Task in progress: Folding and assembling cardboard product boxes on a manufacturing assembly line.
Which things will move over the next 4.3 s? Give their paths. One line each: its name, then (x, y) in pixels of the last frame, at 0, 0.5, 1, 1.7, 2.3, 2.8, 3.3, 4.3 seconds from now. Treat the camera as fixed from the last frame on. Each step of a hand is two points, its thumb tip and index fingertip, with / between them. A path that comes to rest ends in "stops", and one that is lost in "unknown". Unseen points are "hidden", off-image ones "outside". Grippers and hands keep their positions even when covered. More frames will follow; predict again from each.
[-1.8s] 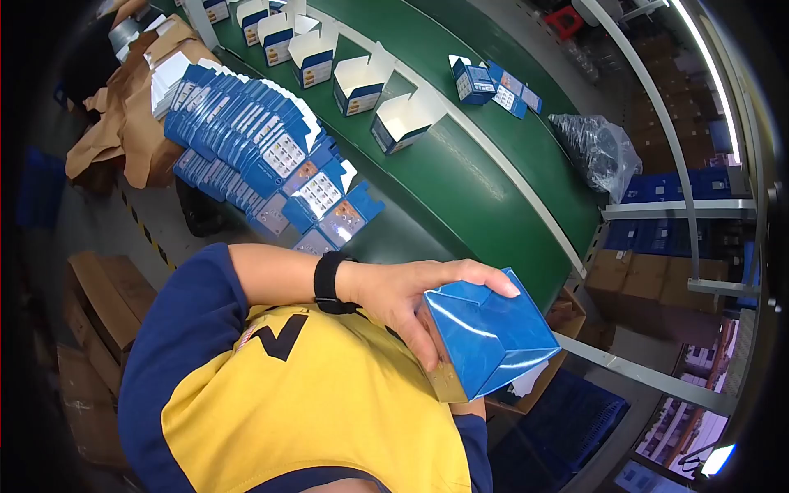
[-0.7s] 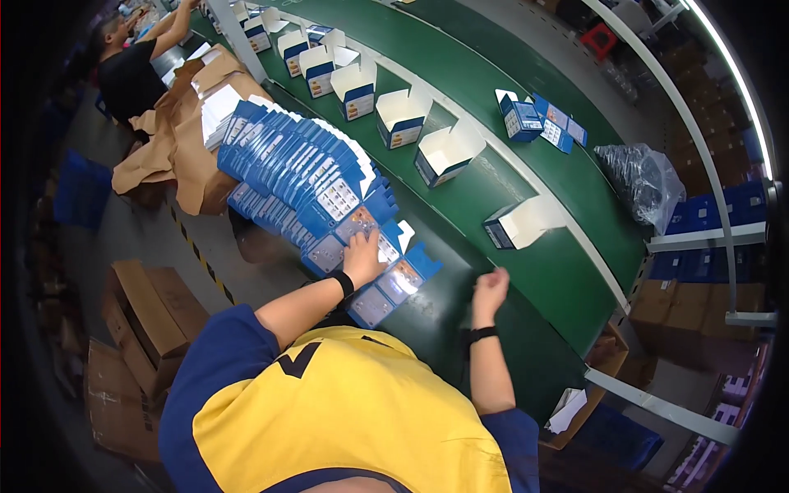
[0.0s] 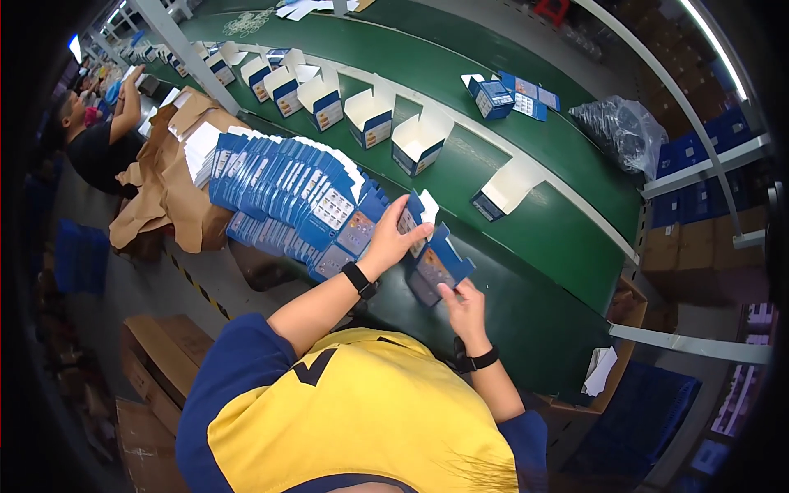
blue cardboard product box: (432, 253) (513, 286) (534, 303) (492, 328) (443, 296) (515, 324) (519, 212) (462, 170)
blue cardboard product box: (340, 229) (340, 229) (340, 229) (340, 229) (340, 229) (340, 229) (340, 229) (373, 268)
left hand: (425, 229)/(407, 200) (467, 314)/(485, 276) (462, 293)/(473, 223) (479, 336)/(501, 286) (457, 326)/(491, 254) (470, 343)/(503, 266) (407, 231)/(420, 193) (377, 244)/(355, 227)
right hand: (435, 290)/(440, 275) (479, 291)/(548, 253) (490, 334)/(529, 260) (509, 296)/(527, 263) (472, 274)/(480, 238) (497, 284)/(504, 249) (512, 237)/(542, 211) (408, 275)/(412, 271)

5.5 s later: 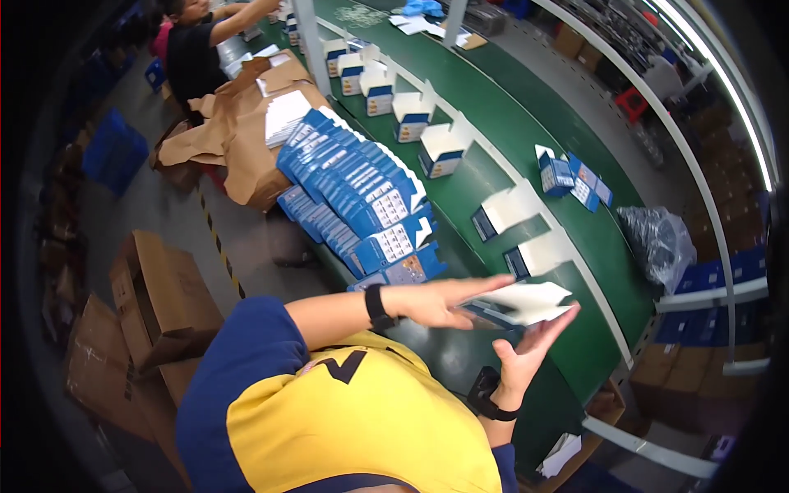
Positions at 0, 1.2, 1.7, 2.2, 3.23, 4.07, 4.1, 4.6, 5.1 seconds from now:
blue cardboard product box: (515, 304) (474, 285) (465, 274) (486, 288) (524, 192) stops
blue cardboard product box: (397, 259) (397, 259) (397, 259) (397, 259) (402, 264) (414, 275) (420, 273) (474, 292) (490, 280)
left hand: (466, 336)/(510, 286) (449, 332)/(497, 261) (436, 320)/(490, 250) (452, 323)/(501, 273) (396, 264)/(404, 236) (430, 257)/(422, 228) (434, 253)/(427, 222) (459, 299)/(488, 274) (450, 304)/(491, 240)
right hand: (492, 348)/(568, 303) (480, 307)/(511, 271) (462, 282)/(488, 247) (550, 300)/(550, 265) (509, 284)/(521, 279) (423, 300)/(426, 292) (427, 300)/(431, 292) (463, 298)/(522, 282) (472, 324)/(543, 285)

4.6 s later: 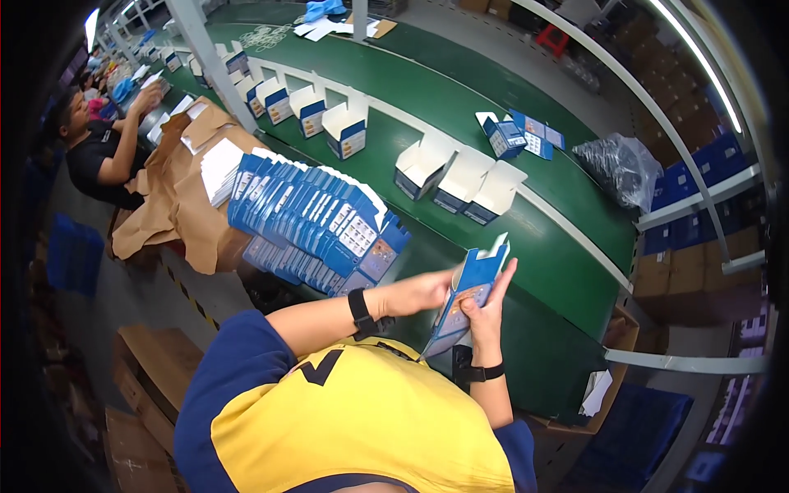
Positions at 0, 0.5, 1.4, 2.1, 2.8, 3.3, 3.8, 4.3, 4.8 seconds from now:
blue cardboard product box: (469, 293) (482, 284) (478, 294) (467, 291) (470, 314) (466, 321) (481, 300) (494, 323) (488, 314)
left hand: (456, 303)/(474, 267) (448, 308)/(469, 239) (454, 340)/(489, 267) (446, 331)/(482, 255) (443, 348)/(485, 280) (441, 354)/(486, 285) (456, 353)/(474, 282) (463, 385)/(520, 266) (455, 387)/(516, 306)
right hand: (459, 300)/(507, 261) (479, 329)/(530, 263) (485, 310)/(508, 266) (462, 292)/(478, 255) (464, 311)/(476, 280) (465, 320)/(475, 289) (521, 304)/(501, 297) (554, 279)/(520, 269) (550, 293)/(519, 282)

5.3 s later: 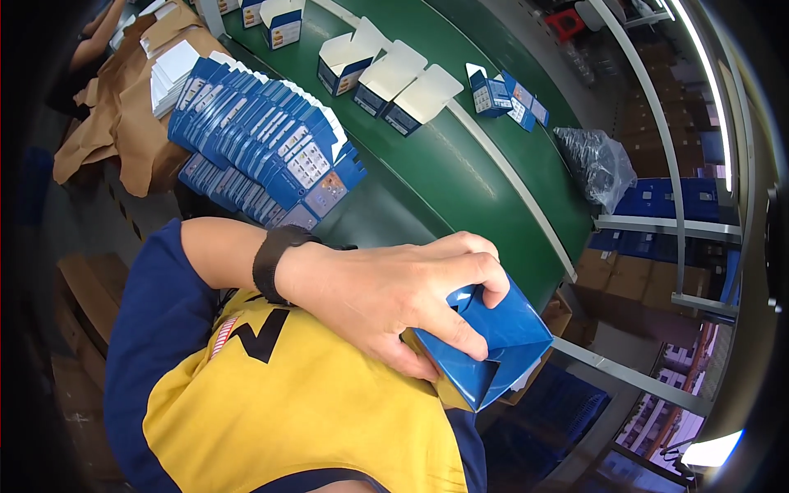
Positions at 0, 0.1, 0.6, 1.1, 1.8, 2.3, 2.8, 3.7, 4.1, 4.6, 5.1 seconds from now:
blue cardboard product box: (481, 339) (481, 341) (468, 355) (479, 327) (453, 253) (467, 177) (481, 161) (462, 132) (395, 92) (400, 83) (400, 83)
blue cardboard product box: (316, 181) (316, 181) (316, 181) (316, 181) (316, 181) (310, 191) (323, 205) (312, 212) (354, 218) (359, 225) (376, 224)
blue cardboard product box: (489, 96) (489, 96) (489, 96) (489, 96) (489, 96) (489, 96) (489, 96) (489, 96) (489, 96) (490, 100) (450, 132)
left hand: (426, 372)/(485, 363) (424, 375)/(484, 365) (416, 389)/(500, 354) (405, 371)/(523, 227) (415, 269)/(467, 296) (316, 189)/(319, 148) (317, 199)/(316, 158) (280, 205)/(285, 193) (326, 209)/(327, 198) (332, 223)/(331, 218) (348, 219)/(348, 212)
right hand: (518, 291)/(489, 268) (516, 291)/(488, 268) (512, 287)/(484, 264) (509, 273)/(481, 250) (501, 266)/(467, 239) (454, 194)/(502, 187) (352, 216)/(359, 210) (460, 155)/(474, 150) (421, 126)/(429, 118) (504, 99)/(499, 86) (446, 155)/(448, 149)

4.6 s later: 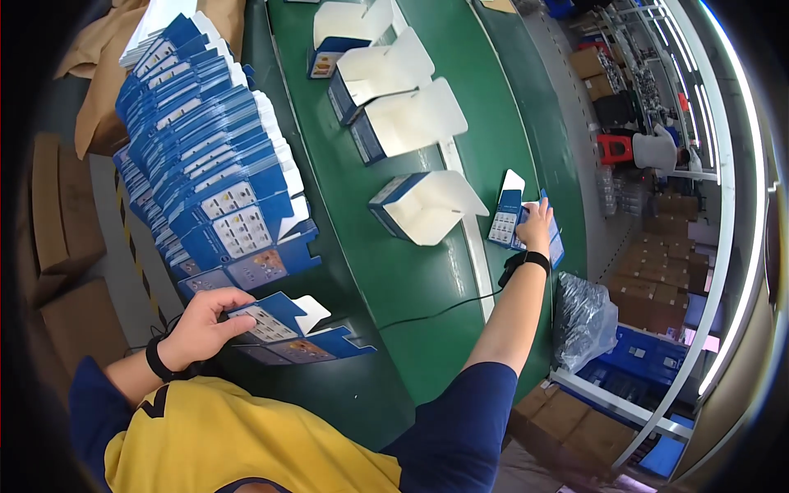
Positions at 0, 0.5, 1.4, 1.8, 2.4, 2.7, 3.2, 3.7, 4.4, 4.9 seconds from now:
blue cardboard product box: (290, 329) (298, 352) (323, 455) (333, 491) outside outside outside outside outside outside
blue cardboard product box: (515, 219) (452, 256) (485, 420) stops
left hand: (253, 323)/(257, 312) (270, 336)/(276, 323) (330, 403)/(352, 335) (341, 455)/(372, 390) (287, 430)/(365, 417) (287, 443)/(358, 452) (284, 486)/outside (271, 482)/outside (287, 472)/(371, 482) (300, 469)/outside
right hand: (531, 224)/(532, 207) (435, 274)/(441, 268) (253, 413)/(314, 393) (278, 461)/(361, 420) outside/(401, 460) outside/(416, 470) outside/(425, 458) (317, 478)/(368, 462) (358, 490)/(418, 462) (410, 456)/(417, 408)

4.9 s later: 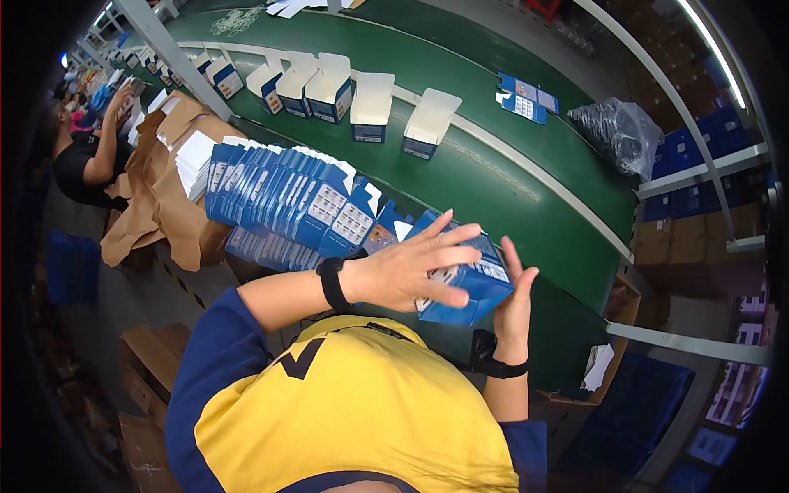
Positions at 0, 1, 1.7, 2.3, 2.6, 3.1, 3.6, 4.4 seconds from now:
blue cardboard product box: (461, 277) (464, 170) stops
blue cardboard product box: (365, 232) (359, 242) (364, 254) (446, 271) (474, 279) (451, 298) (465, 302) (446, 299)
left hand: (445, 315)/(478, 261) (337, 229)/(340, 201) (365, 216)/(347, 182) (435, 231)/(432, 195) (453, 315)/(465, 275) (428, 285)/(438, 214) (436, 322)/(466, 291) (430, 336)/(473, 268)
right hand: (518, 263)/(509, 241) (393, 257)/(393, 253) (396, 264)/(397, 254) (432, 289)/(481, 249) (451, 298)/(511, 243) (444, 350)/(502, 253) (512, 302)/(533, 245) (441, 291)/(461, 246)

